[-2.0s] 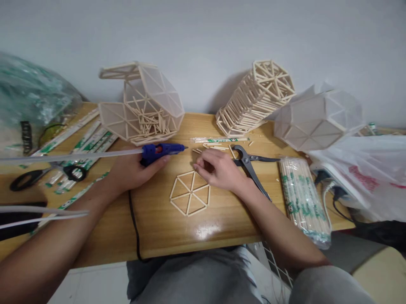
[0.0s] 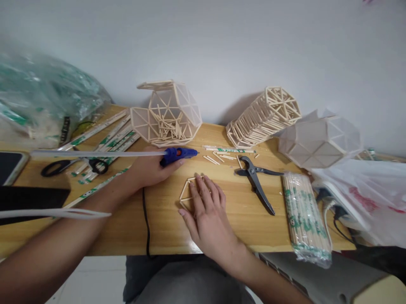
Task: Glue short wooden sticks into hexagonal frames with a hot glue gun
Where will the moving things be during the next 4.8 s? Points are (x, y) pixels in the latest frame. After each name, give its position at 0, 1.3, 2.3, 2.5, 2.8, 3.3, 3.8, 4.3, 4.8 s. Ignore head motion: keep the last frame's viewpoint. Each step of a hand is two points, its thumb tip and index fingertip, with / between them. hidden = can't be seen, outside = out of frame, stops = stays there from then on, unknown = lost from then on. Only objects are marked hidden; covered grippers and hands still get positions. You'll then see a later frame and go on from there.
left hand: (184, 160)/(181, 159) (184, 160)/(179, 160) (185, 161)/(178, 163) (184, 161)/(177, 163) (184, 161)/(172, 166) (184, 159)/(178, 157) (184, 160)/(178, 159) (184, 160)/(177, 160) (183, 161)/(175, 162)
right hand: (180, 209)/(189, 183) (211, 184)/(205, 178) (210, 175)/(204, 178) (209, 175)/(208, 183) (208, 174)/(211, 183) (190, 182)/(186, 183) (182, 181)/(179, 172) (215, 179)/(211, 184) (226, 197)/(217, 191)

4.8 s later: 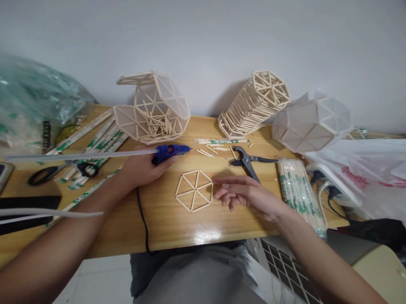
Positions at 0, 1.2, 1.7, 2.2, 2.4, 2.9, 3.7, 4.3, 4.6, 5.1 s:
right hand: (221, 188)/(213, 184) (222, 183)/(214, 184) (228, 208)/(214, 202) (231, 214)/(214, 204) (231, 211)/(215, 204) (235, 210)/(217, 204) (235, 208)/(219, 203) (233, 209)/(217, 203) (233, 209)/(218, 204) (232, 212)/(217, 204)

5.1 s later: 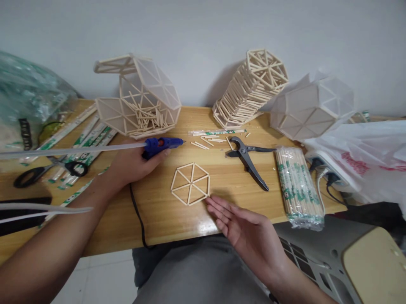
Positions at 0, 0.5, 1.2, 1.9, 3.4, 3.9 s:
blue hot glue gun: (160, 144) (161, 145) (160, 144) (162, 145) (148, 162) (149, 163)
black-handled cutting pliers: (243, 151) (243, 151) (243, 151) (243, 151) (280, 164) (227, 219)
left hand: (167, 150)/(159, 153) (167, 151)/(159, 153) (167, 150)/(159, 152) (168, 150)/(160, 153) (132, 177)/(141, 160) (200, 235)/(210, 237)
right hand: (228, 204)/(213, 197) (233, 205)/(217, 197) (232, 208)/(216, 198) (217, 221)/(199, 206) (292, 179)/(273, 188) (238, 215)/(224, 238)

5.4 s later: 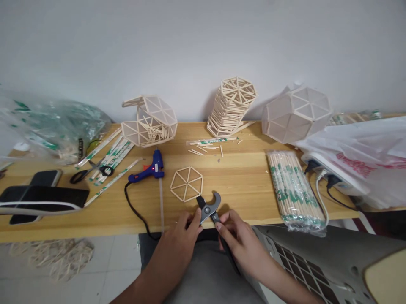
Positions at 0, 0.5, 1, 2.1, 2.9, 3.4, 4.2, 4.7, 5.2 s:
black-handled cutting pliers: (209, 210) (211, 204) (203, 220) (197, 215) (188, 226) (180, 224) (182, 222) (174, 221) (171, 215)
left hand: (197, 227)/(200, 211) (198, 220)/(203, 206) (190, 241)/(194, 222) (169, 238)/(181, 230) (136, 212)/(138, 211) (169, 243)/(175, 220) (163, 255)/(177, 221) (157, 256)/(171, 220) (153, 247)/(166, 215)
right hand: (216, 220)/(220, 224) (216, 214)/(222, 221) (210, 231)/(217, 237) (209, 235)/(202, 226) (203, 242)/(197, 233) unknown

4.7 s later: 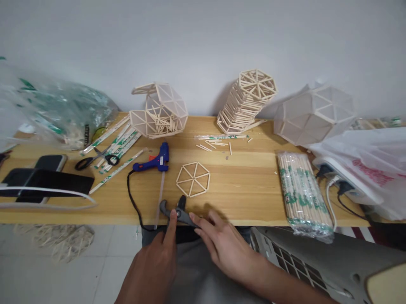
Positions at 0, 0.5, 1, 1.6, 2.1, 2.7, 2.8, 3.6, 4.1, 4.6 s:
black-handled cutting pliers: (178, 215) (172, 208) (165, 197) (167, 195) (163, 195) (165, 187) (166, 182) (162, 202) (226, 189) (260, 195)
left hand: (159, 248)/(175, 214) (156, 239)/(170, 208) (152, 224)/(164, 196) (149, 227)/(164, 197) (155, 223)/(166, 197) (150, 218)/(166, 191) (153, 212)/(167, 186) (146, 229)/(163, 202) (211, 212)/(213, 214) (240, 235)/(241, 228)
right hand: (200, 232)/(189, 215) (193, 229)/(185, 211) (187, 221)/(179, 203) (186, 222)/(179, 204) (185, 221)/(179, 205) (183, 214)/(179, 198) (184, 209)/(180, 193) (192, 195)/(191, 201) (209, 205)/(210, 190) (238, 188)/(237, 188)

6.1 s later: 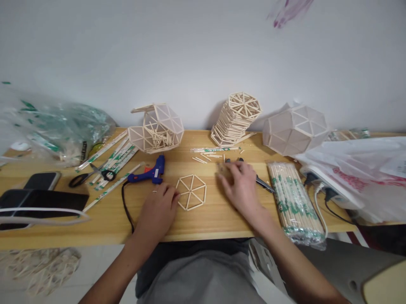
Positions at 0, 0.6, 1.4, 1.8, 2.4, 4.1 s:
flat hexagonal stick frame: (190, 192) (191, 191) (190, 192) (190, 191) (191, 197) (207, 164)
left hand: (176, 194)/(177, 196) (181, 199)/(183, 203) (191, 191)/(184, 183) (207, 217)/(201, 209) (186, 208)/(185, 214) unknown
right hand: (221, 175)/(223, 167) (197, 179)/(197, 180) (212, 175)/(213, 179) (210, 167)/(213, 173) (202, 163)/(205, 172) (207, 158)/(209, 160)

